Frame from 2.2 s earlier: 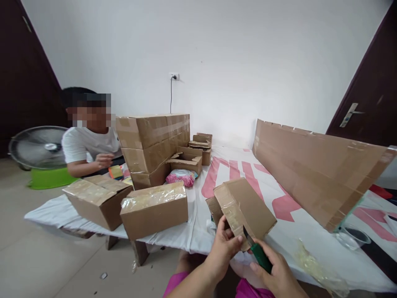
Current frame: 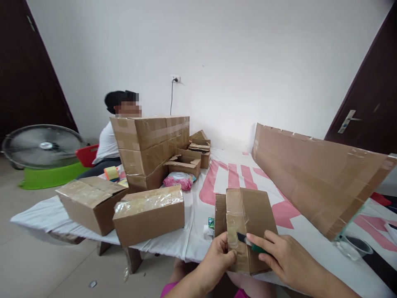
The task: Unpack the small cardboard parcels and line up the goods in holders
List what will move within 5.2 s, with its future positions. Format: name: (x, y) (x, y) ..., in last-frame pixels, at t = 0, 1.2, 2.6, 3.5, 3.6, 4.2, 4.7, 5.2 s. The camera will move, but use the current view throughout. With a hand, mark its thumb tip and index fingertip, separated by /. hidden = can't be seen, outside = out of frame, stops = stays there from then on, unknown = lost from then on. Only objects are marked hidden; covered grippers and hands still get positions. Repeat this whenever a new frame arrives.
small cardboard box with taped flap: (248, 228) (254, 230) (221, 203) (225, 182) (225, 182) (225, 182) (220, 187) (216, 190)
green utility knife: (253, 243) (254, 237) (309, 223) (275, 243) stops
green and white toothpaste pack: (210, 227) (210, 227) (210, 227) (210, 227) (210, 227) (232, 173) (233, 169) (239, 193)
left hand: (245, 255)/(244, 244) (247, 255)/(247, 229) (213, 187)/(218, 185) (219, 235)/(220, 212) (215, 242)/(217, 215) (217, 180)/(218, 171) unknown
right hand: (263, 253)/(247, 236) (260, 245)/(248, 221) (300, 237)/(302, 236) (283, 252)/(277, 245) (278, 248)/(273, 241) (232, 186)/(228, 174) (231, 174)/(232, 171) (239, 203)/(239, 193)

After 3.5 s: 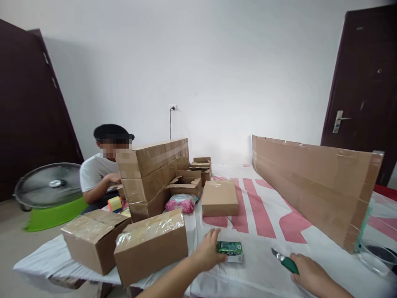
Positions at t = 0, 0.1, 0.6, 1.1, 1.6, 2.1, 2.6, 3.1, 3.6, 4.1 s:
small cardboard box with taped flap: (220, 198) (220, 198) (220, 198) (218, 204) (216, 208) stops
green and white toothpaste pack: (230, 252) (230, 252) (226, 192) (229, 189) (236, 211) (229, 241) (232, 237) (234, 235) (243, 234) (233, 232)
cardboard parcel with shiny tape: (151, 246) (151, 246) (151, 246) (151, 246) (151, 246) (151, 246) (159, 247) (186, 261) (218, 256) (214, 253)
left hand: (225, 259)/(224, 232) (222, 269)/(221, 237) (217, 198)/(218, 188) unknown
right hand: (298, 274)/(291, 266) (293, 268)/(286, 260) (233, 203)/(228, 190) (232, 190)/(232, 186) (242, 220)/(242, 209) (238, 248)/(236, 232) stops

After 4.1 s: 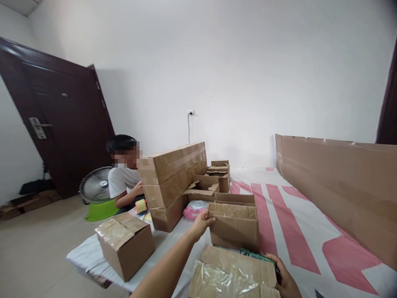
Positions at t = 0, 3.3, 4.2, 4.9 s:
small cardboard box with taped flap: (234, 223) (209, 193) stops
green utility knife: outside outside (328, 296) (176, 236)
green and white toothpaste pack: (258, 257) (204, 213) stops
cardboard parcel with shiny tape: (234, 277) (246, 293) (249, 294) (239, 285)
left hand: (220, 216)/(219, 211) outside/(224, 274) (203, 294)/(212, 254) (210, 258)/(210, 260)
right hand: (266, 276)/(265, 256) (274, 263)/(267, 260) (342, 296)/(326, 266) (233, 255)/(228, 252)

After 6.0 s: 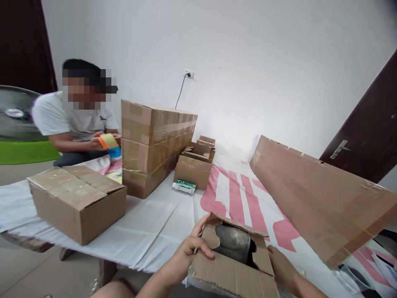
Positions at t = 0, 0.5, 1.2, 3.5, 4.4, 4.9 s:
cardboard parcel with shiny tape: (234, 258) (224, 263) (237, 256) (226, 214) (228, 198) (228, 198)
white Super Meal pouch: (234, 244) (235, 243) (235, 242) (225, 258) (224, 255) (227, 257)
left hand: (212, 258)/(211, 261) (194, 227)/(207, 213) (222, 272)/(212, 218) (202, 237)/(200, 211) (209, 209)/(203, 192) unknown
right hand: (263, 259)/(257, 254) (247, 265)/(235, 244) (240, 252)/(234, 244) (231, 278)/(228, 261) (239, 218)/(240, 209) (245, 272)/(238, 252)

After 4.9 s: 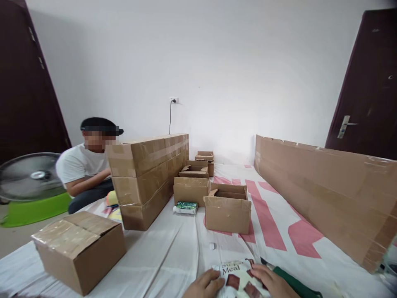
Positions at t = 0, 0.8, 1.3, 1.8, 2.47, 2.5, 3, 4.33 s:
cardboard parcel with shiny tape: (228, 210) (227, 203) (177, 206) (177, 199) stops
taped brown cardboard parcel: (79, 249) (79, 249) (79, 249) (79, 249) (79, 249) (79, 249) (82, 250) (233, 251)
white Super Meal pouch: (239, 280) (226, 226) (176, 228) (174, 226) (172, 217) stops
small white square tag: (212, 246) (212, 246) hidden hidden hidden hidden hidden outside
right hand: (259, 296)/(249, 272) (239, 222)/(238, 220) (198, 234)/(196, 229) (200, 245)/(195, 247) (201, 245)/(196, 248) (201, 244)/(196, 248) (200, 243)/(196, 247) (334, 288)/(303, 276)

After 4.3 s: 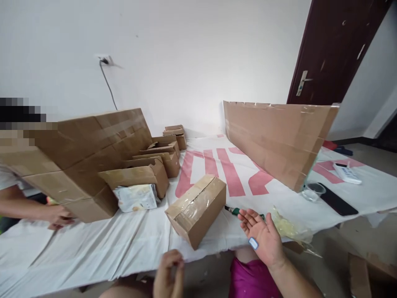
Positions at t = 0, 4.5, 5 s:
small white square tag: (253, 243) (313, 212) (313, 212)

